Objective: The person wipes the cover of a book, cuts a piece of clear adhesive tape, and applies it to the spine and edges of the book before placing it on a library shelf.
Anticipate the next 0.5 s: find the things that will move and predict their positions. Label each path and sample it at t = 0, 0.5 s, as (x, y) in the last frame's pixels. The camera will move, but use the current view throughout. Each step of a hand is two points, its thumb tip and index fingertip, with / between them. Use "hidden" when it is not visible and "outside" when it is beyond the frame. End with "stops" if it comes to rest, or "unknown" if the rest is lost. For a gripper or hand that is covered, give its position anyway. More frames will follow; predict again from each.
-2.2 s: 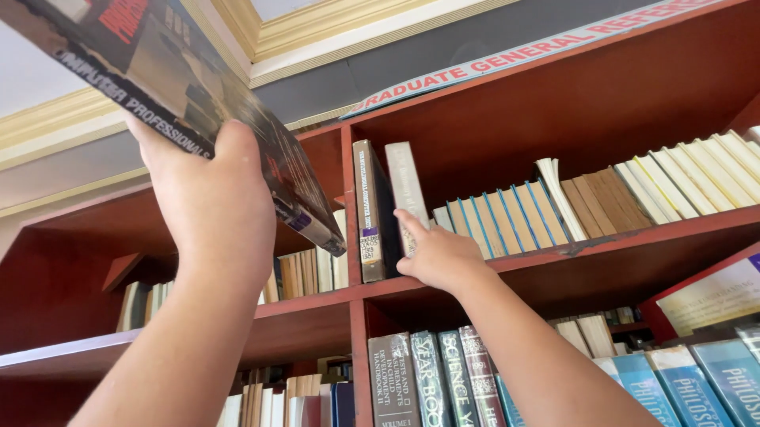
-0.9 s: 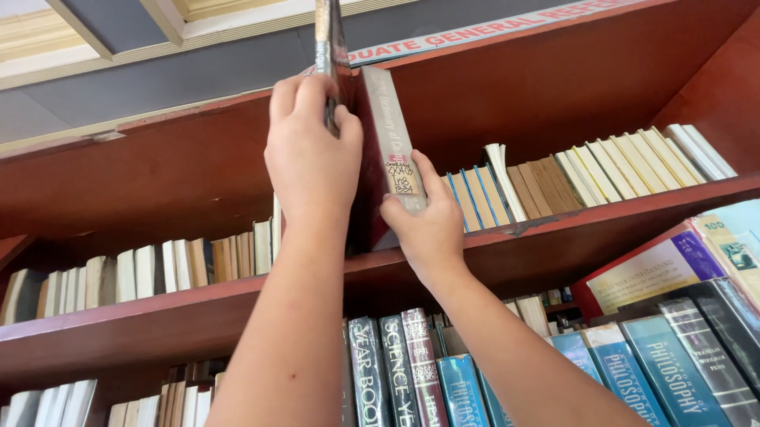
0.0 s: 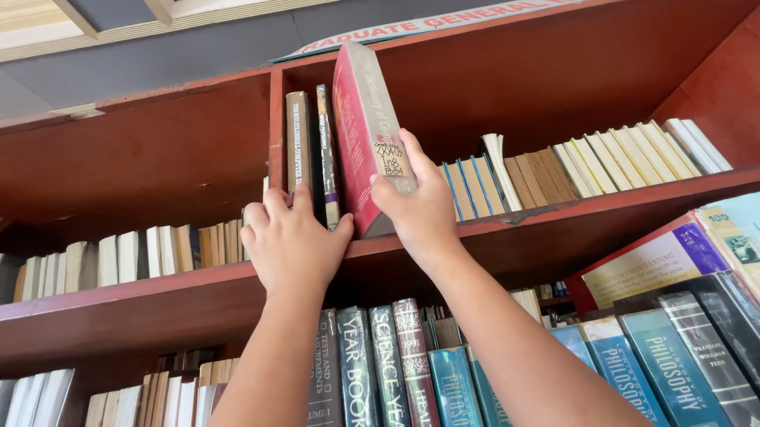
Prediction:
thick red book with grey spine: (369, 136) (343, 151)
left hand: (351, 215)/(304, 198) (318, 219)/(296, 193)
right hand: (373, 180)/(402, 129) (321, 211)/(356, 159)

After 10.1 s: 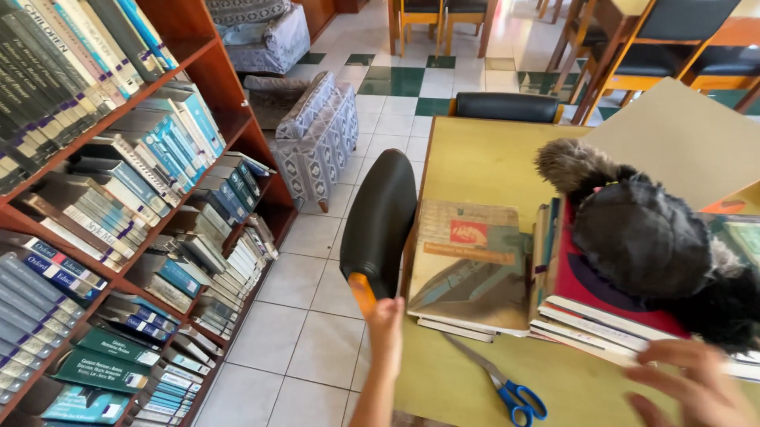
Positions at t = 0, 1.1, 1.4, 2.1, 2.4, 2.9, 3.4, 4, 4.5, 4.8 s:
tan paperback book with orange title band: (469, 266) (469, 297) stops
blue-handled scissors: (501, 382) (536, 405) outside outside outside outside outside outside (512, 423) (485, 405)
piece of clear adhesive tape: hidden hidden hidden outside outside outside outside outside outside (419, 407)
left hand: (395, 299)/(398, 307) (446, 385)/(428, 394) outside/(366, 426) outside outside/(387, 426) outside outside outside outside (406, 399)/(407, 400)
right hand: (600, 384)/(598, 363) outside/(558, 416) outside outside outside outside outside outside outside/(536, 419) (494, 417)/(488, 410)

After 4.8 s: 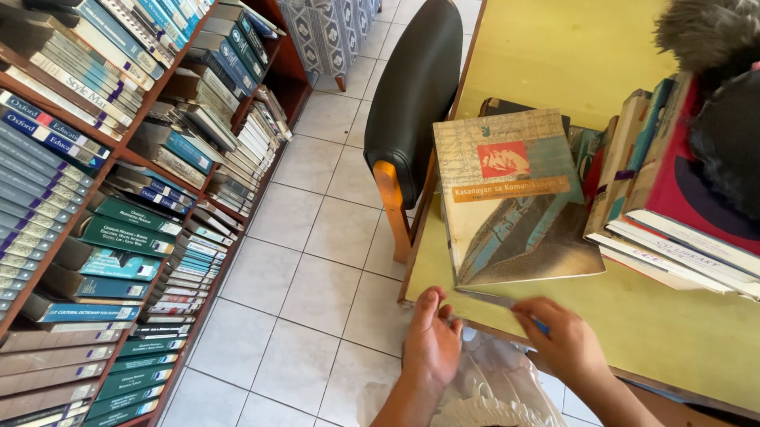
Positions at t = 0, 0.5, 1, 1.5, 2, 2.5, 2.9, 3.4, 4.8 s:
tan paperback book with orange title band: (515, 198) (515, 198) (515, 198) (515, 198) (515, 198) (515, 198) (514, 196) (513, 198) (499, 193)
blue-handled scissors: (513, 305) (513, 305) (513, 305) (513, 305) (513, 305) (513, 305) (513, 305) (513, 305) (537, 333)
piece of clear adhesive tape: (445, 302) (452, 258) (449, 245) (450, 243) (449, 249) (453, 250) (453, 251) (457, 256) hidden
left hand: (432, 293)/(432, 294) (436, 263)/(442, 256) (440, 241)/(444, 244) (445, 247)/(444, 242) (440, 245)/(443, 247) (442, 246)/(446, 247) (448, 245)/(453, 245) (453, 252)/(452, 250) (388, 284)/(388, 286)
right hand: (521, 317)/(515, 310) (462, 253)/(458, 255) (455, 241)/(452, 236) (458, 245)/(457, 238) (453, 244)/(457, 244) (457, 246)/(459, 245) (458, 247)/(468, 245) (464, 250)/(471, 247) (565, 354)/(552, 340)

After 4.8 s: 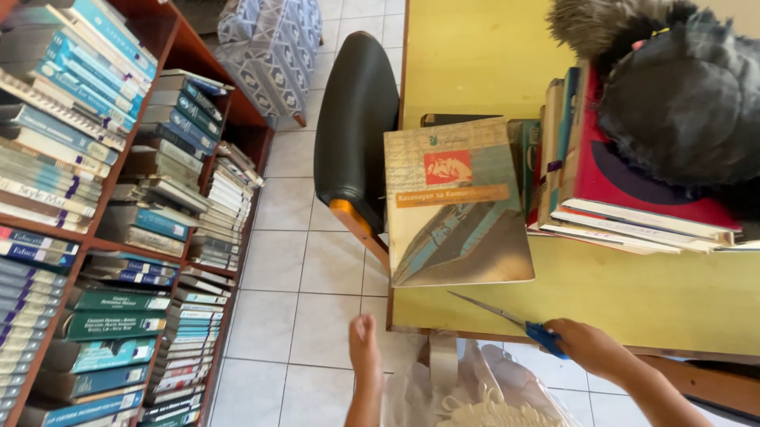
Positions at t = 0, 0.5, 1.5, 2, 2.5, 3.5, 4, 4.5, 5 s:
tan paperback book with orange title band: (457, 203) (457, 203) (457, 203) (455, 202) (455, 221) (468, 223) (454, 224) (471, 222) (461, 221)
blue-handled scissors: (527, 327) (510, 345) (484, 341) (576, 311) (590, 318) stops
round black wiping cloth: (682, 107) (682, 107) (682, 107) (682, 107) (649, 98) (429, 206) (493, 221) (418, 200) (439, 204)
piece of clear adhesive tape: hidden (416, 350) (408, 361) (372, 269) (375, 273) (381, 280) (386, 288) (381, 280) (366, 275)
left hand: (370, 316)/(373, 317) (403, 344)/(410, 343) (399, 360)/(404, 360) (403, 275)/(369, 267) (410, 301)/(388, 288) (409, 293)/(384, 288) (412, 302)/(382, 294) (414, 295)/(378, 285) (390, 282)/(363, 273)
right hand: (558, 343)/(544, 331) (542, 351)/(532, 358) (508, 340)/(502, 350) (620, 329)/(603, 312) (676, 96)/(666, 79) (381, 220)/(377, 187) (447, 222)/(462, 179) (377, 210)/(380, 173) (393, 211)/(402, 173)

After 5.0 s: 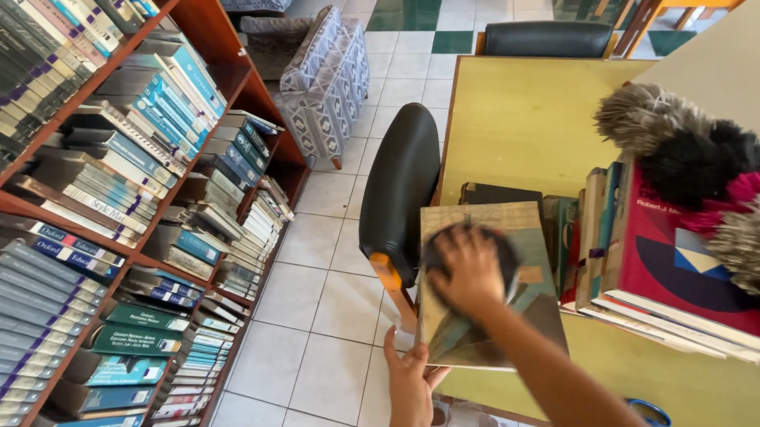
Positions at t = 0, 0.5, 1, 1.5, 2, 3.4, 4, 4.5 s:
round black wiping cloth: (470, 267) (511, 325) (512, 231) (484, 341) (452, 265) (454, 338) outside (758, 242)
piece of clear adhesive tape: (397, 331) (395, 328) (395, 333) hidden hidden hidden (388, 319) (447, 328)
left hand: (421, 343)/(393, 328) (427, 341)/(393, 327) (426, 340)/(393, 332) (412, 340)/(395, 332) (435, 358)/(418, 341) (428, 359)/(398, 338) (412, 336)/(384, 316) (459, 345)/(457, 341)
right hand: (430, 271)/(441, 235) (470, 331)/(480, 288) (474, 221)/(496, 197) (451, 358)/(449, 315) (432, 278)/(436, 250) (431, 364)/(418, 323) (694, 251)/(735, 190) (475, 352)/(465, 331)

